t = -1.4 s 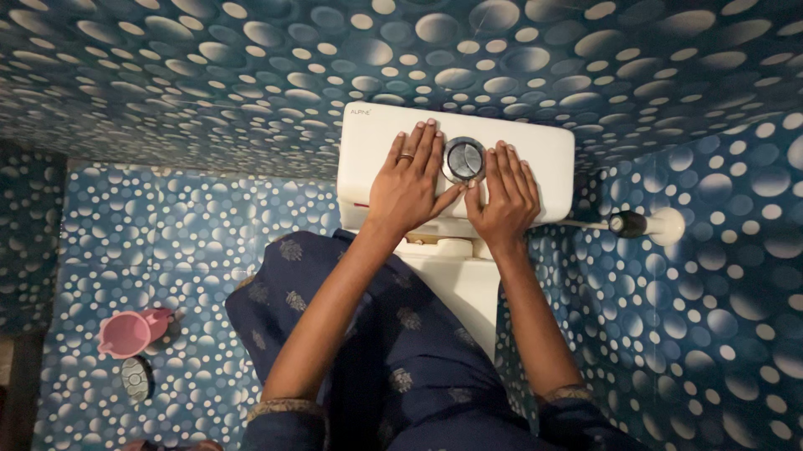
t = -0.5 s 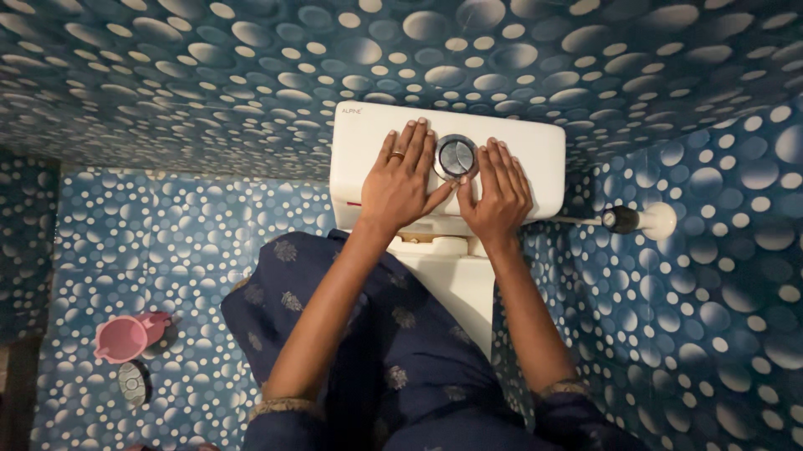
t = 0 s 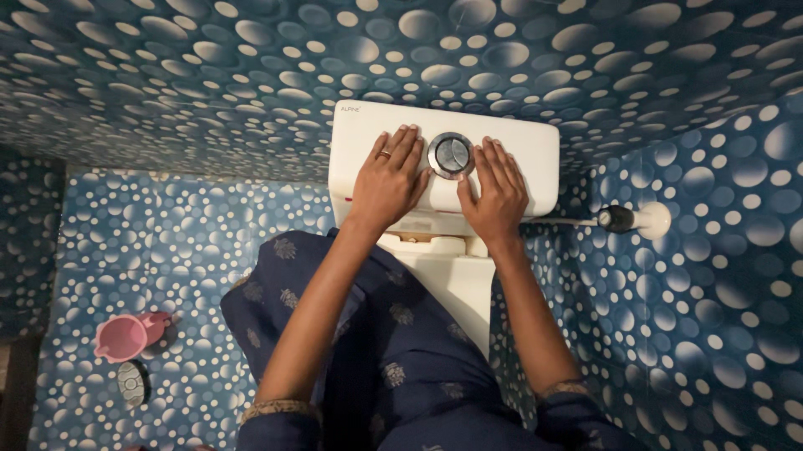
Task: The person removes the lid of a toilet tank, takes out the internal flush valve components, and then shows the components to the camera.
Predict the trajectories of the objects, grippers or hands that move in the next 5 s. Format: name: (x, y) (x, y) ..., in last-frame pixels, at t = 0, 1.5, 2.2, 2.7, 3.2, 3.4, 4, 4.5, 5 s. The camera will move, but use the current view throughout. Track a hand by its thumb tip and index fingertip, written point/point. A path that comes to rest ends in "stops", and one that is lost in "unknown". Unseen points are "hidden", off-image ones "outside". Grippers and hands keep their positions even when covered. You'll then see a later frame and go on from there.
white ceramic toilet tank lid with flush button: (445, 159) (453, 158) (458, 165) (462, 158) (455, 162) (453, 167) (461, 183) (461, 189) (457, 218)
left hand: (428, 169)/(419, 138) (381, 147)/(334, 108) (345, 142)/(322, 111) (339, 126)/(318, 97) (327, 136)/(314, 112) (314, 135)/(314, 112) (282, 161)/(285, 138) (399, 229)/(440, 218) (359, 248)/(429, 220)
right hand: (463, 175)/(475, 147) (551, 156)/(549, 142) (601, 153)/(579, 142) (624, 149)/(598, 135) (613, 171)/(596, 151) (615, 178)/(600, 151) (637, 197)/(611, 165) (637, 200)/(609, 182) (640, 218)/(605, 205)

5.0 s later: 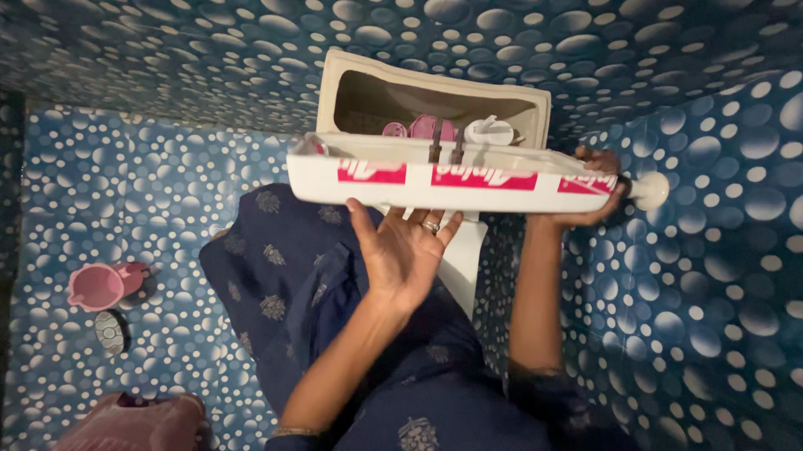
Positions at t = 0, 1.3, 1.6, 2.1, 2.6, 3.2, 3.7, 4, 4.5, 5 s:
white ceramic toilet tank lid with flush button: (449, 175) (418, 196) (423, 202) (420, 202) (422, 201) (421, 203) (419, 205) (408, 227) (379, 263) (368, 252)
left hand: (346, 203)/(420, 177) (409, 240)/(402, 234) (415, 246)/(405, 242) (418, 248)/(409, 237) (418, 249)/(408, 237) (417, 251)/(408, 239) (417, 251)/(407, 241) (398, 279)/(390, 259) (364, 302)/(360, 297) (355, 289)/(354, 287)
right hand: (627, 184)/(594, 170) (535, 199)/(539, 179) (456, 219)/(455, 199) (454, 220)/(457, 206) (454, 216)/(460, 205) (439, 212)/(442, 197) (435, 208)/(444, 196) (497, 210)/(515, 184) (484, 258)/(483, 248) (465, 248)/(464, 234)

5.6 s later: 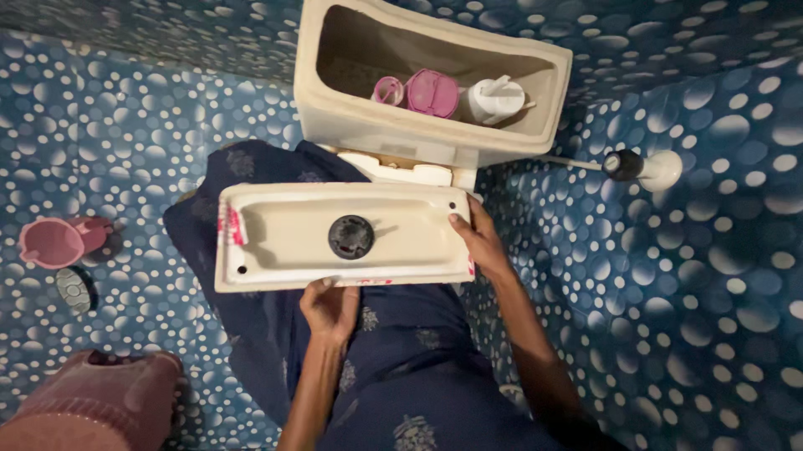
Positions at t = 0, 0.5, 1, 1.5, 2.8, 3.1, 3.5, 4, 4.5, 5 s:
white ceramic toilet tank lid with flush button: (348, 236) (328, 243) (334, 235) (322, 250) stops
left hand: (328, 281)/(328, 269) (310, 282)/(314, 263) (257, 300)/(280, 297) (208, 274)/(223, 288) (326, 116)/(318, 72) (364, 68)/(370, 46) (381, 76)/(377, 50) (356, 109)/(350, 86) (351, 114)/(354, 82) (364, 109)/(354, 63)
right hand: (453, 216)/(454, 194) (429, 210)/(431, 186) (433, 206)/(440, 176) (416, 217)/(432, 176) (526, 121)/(524, 112) (479, 97)/(484, 79) (478, 102)/(479, 89) (447, 122)/(464, 94) (433, 129)/(465, 118) (445, 118)/(462, 102)

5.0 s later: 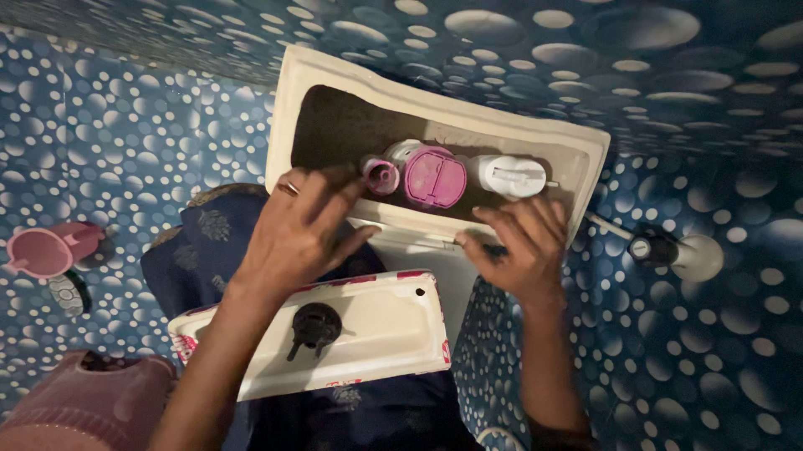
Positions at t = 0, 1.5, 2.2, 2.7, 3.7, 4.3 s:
left hand: (366, 225)/(358, 182) (319, 166)/(321, 154) (326, 170)/(329, 158) stops
right hand: (459, 232)/(480, 217) (485, 203)/(453, 188) (475, 205)/(450, 192) (456, 190)/(424, 183) (489, 200)/(456, 184) (486, 181)/(480, 136)

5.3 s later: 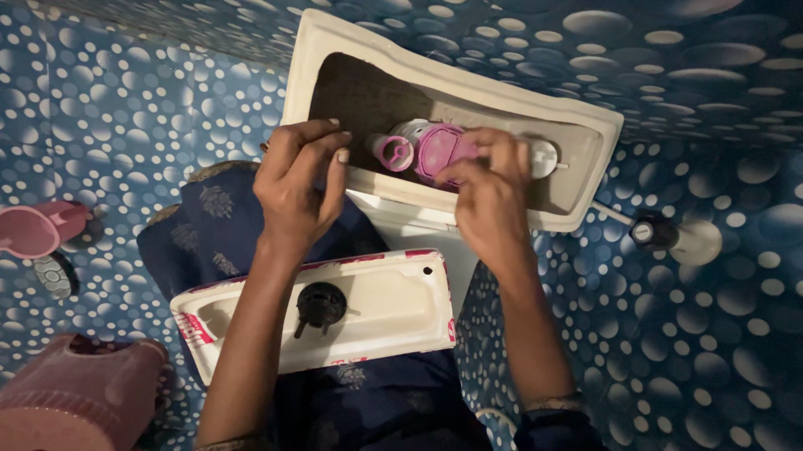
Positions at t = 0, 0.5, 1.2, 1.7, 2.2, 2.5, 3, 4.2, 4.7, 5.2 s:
left hand: (339, 147)/(343, 137) (339, 148)/(343, 138) (339, 148)/(341, 133) (340, 135)/(350, 117) (267, 130)/(270, 110) (286, 133)/(268, 107) (310, 125)/(280, 65) (328, 120)/(308, 62) (319, 124)/(293, 65) (315, 121)/(291, 70)
right hand: (479, 186)/(446, 162) (484, 184)/(476, 121) (518, 173)/(529, 184) (520, 188)/(525, 177) (506, 173)/(518, 184) (510, 174)/(517, 183) (514, 208)/(512, 212) (618, 188)/(627, 172) stops

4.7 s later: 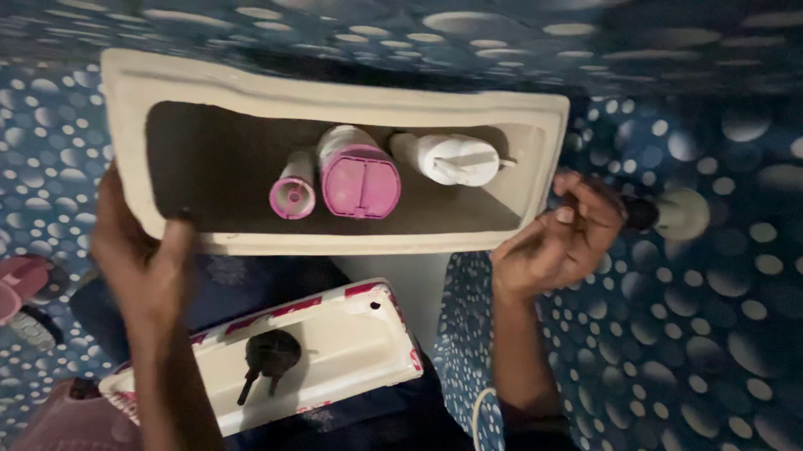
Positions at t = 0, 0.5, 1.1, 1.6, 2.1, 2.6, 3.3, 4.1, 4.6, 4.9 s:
left hand: (179, 214)/(134, 149) (178, 207)/(137, 152) (197, 204)/(105, 165) (159, 262)/(19, 199) (5, 372)/outside (52, 368)/outside (92, 323)/outside (159, 250)/(29, 186) (154, 243)/(35, 183) (150, 246)/(33, 178)
right hand: (566, 209)/(572, 189) (567, 211)/(576, 190) (527, 202)/(529, 196) (527, 212)/(541, 195) (524, 209)/(538, 192) (525, 204)/(522, 195) (547, 203)/(547, 193) (495, 220)/(475, 198) (508, 208)/(504, 153) (506, 197)/(506, 153)

